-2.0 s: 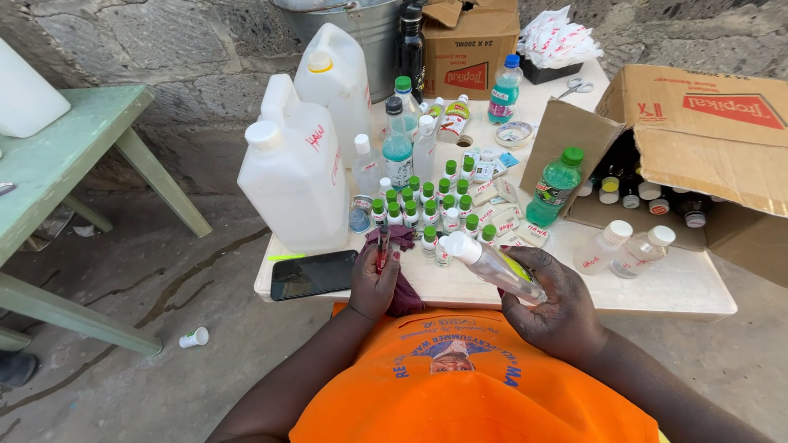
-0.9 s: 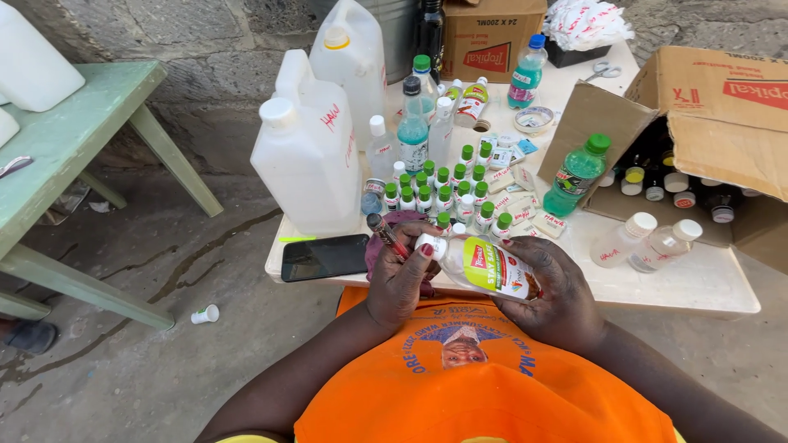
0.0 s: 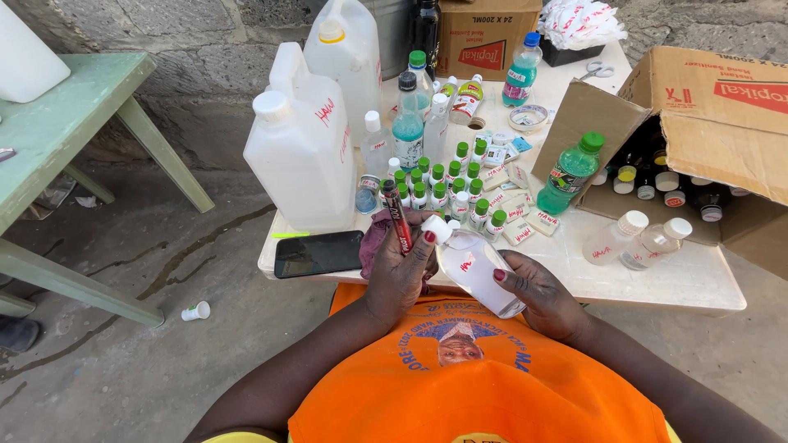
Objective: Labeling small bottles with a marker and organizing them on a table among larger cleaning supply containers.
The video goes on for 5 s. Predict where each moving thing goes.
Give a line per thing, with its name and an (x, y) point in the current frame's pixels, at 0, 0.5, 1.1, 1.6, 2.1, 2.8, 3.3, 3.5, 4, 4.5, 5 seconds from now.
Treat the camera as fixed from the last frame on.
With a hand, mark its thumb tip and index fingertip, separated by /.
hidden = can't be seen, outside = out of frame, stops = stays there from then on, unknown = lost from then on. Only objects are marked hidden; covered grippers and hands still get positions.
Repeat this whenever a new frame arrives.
clear flat bottle with white cap and yellow-green label: (474, 267) (475, 268) (482, 278) (486, 278) (506, 264) (507, 115) (456, 117) (463, 123) stops
red marker with black cap: (398, 218) (427, 229) (445, 239) (448, 243) (414, 229) (396, 236) (398, 240) (399, 239) (398, 234) (398, 229) (393, 225)
left hand: (426, 235)/(435, 218) (448, 249)/(450, 233) (467, 263)/(463, 246) (467, 263)/(466, 250) (422, 240)/(430, 229) (400, 244)/(412, 248) (402, 249)/(412, 252) (403, 247)/(412, 252) (407, 246)/(415, 246) (401, 243)/(411, 249) (397, 243)/(411, 248)
right hand: (494, 273)/(477, 267) (481, 259)/(480, 264) (496, 250)/(478, 265) (500, 254)/(478, 263) (513, 254)/(504, 245) (517, 115)/(526, 113) (455, 123)/(464, 116) (461, 126)/(471, 118) (536, 247)/(540, 241) (528, 254)/(532, 247) (529, 256)/(528, 249)

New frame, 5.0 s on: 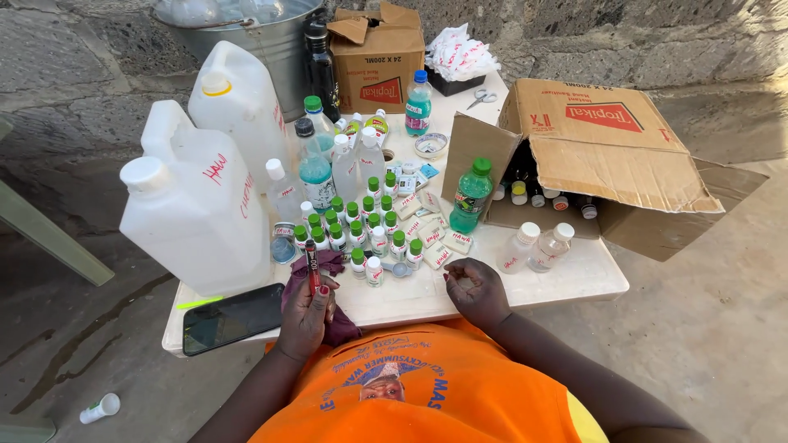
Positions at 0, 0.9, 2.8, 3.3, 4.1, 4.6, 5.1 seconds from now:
red marker with black cap: (313, 269) (321, 270) (318, 275) (315, 280) stops
large Tropikal cardboard box of bottles: (589, 158) (589, 158) (542, 152) (560, 161) stops
right hand: (449, 276)/(447, 269) (450, 277)/(447, 272) (552, 152)/(556, 139) (406, 268)/(400, 245) (411, 272)/(406, 258) (369, 212)/(365, 203) (302, 166)/(291, 128)

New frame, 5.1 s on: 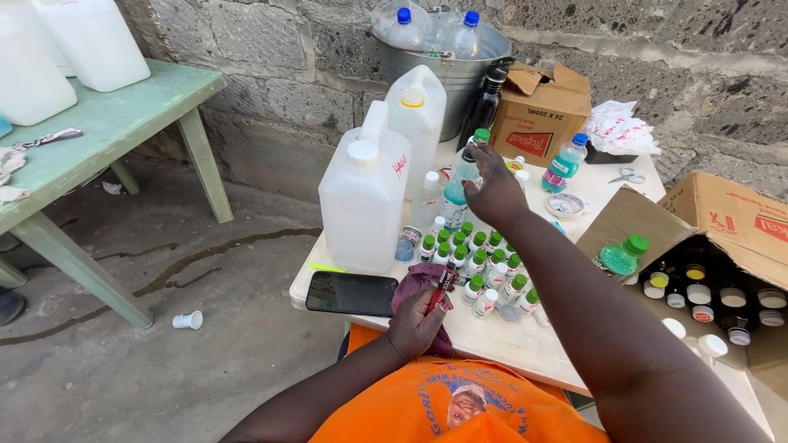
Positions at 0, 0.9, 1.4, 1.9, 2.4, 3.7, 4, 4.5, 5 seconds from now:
red marker with black cap: (440, 290) (435, 293) (434, 290) (440, 292) (455, 313) (438, 297) (441, 296) (440, 290) (453, 308)
clear bottle with white cap and red writing: (427, 202) (427, 202) (434, 216) (517, 304) (491, 314) (505, 271) (454, 199) (427, 216) (423, 212)
left hand: (441, 298)/(450, 305) (439, 301)/(447, 307) (441, 304)/(447, 309) (444, 303)/(450, 304) (471, 334)/(456, 332) (447, 300)/(453, 299) (441, 306)/(449, 296) (435, 303)/(447, 305) (454, 312)/(455, 299)
right hand: (469, 186)/(472, 151) (435, 205)/(429, 176) (442, 213)/(443, 194) (553, 300)/(565, 281) (535, 319)/(544, 299) (528, 276)/(536, 258) (468, 202)/(476, 185) (432, 204)/(438, 181) (474, 273)/(477, 285)

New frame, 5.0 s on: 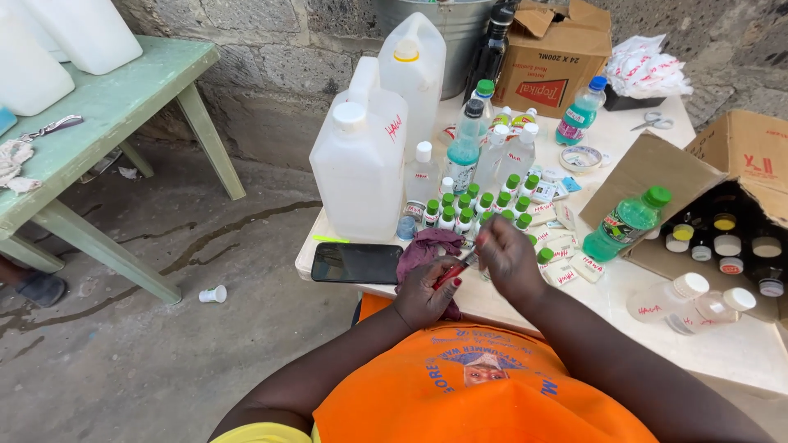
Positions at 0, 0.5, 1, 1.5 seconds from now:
red marker with black cap: (454, 271) (508, 289) (596, 284) (608, 308)
left hand: (455, 274)/(457, 262) (486, 304)/(483, 288) (484, 286)/(476, 304) (486, 126)/(451, 100)
right hand: (473, 234)/(478, 247) (496, 280)/(505, 312) (581, 265)/(559, 293) (596, 293)/(596, 272)

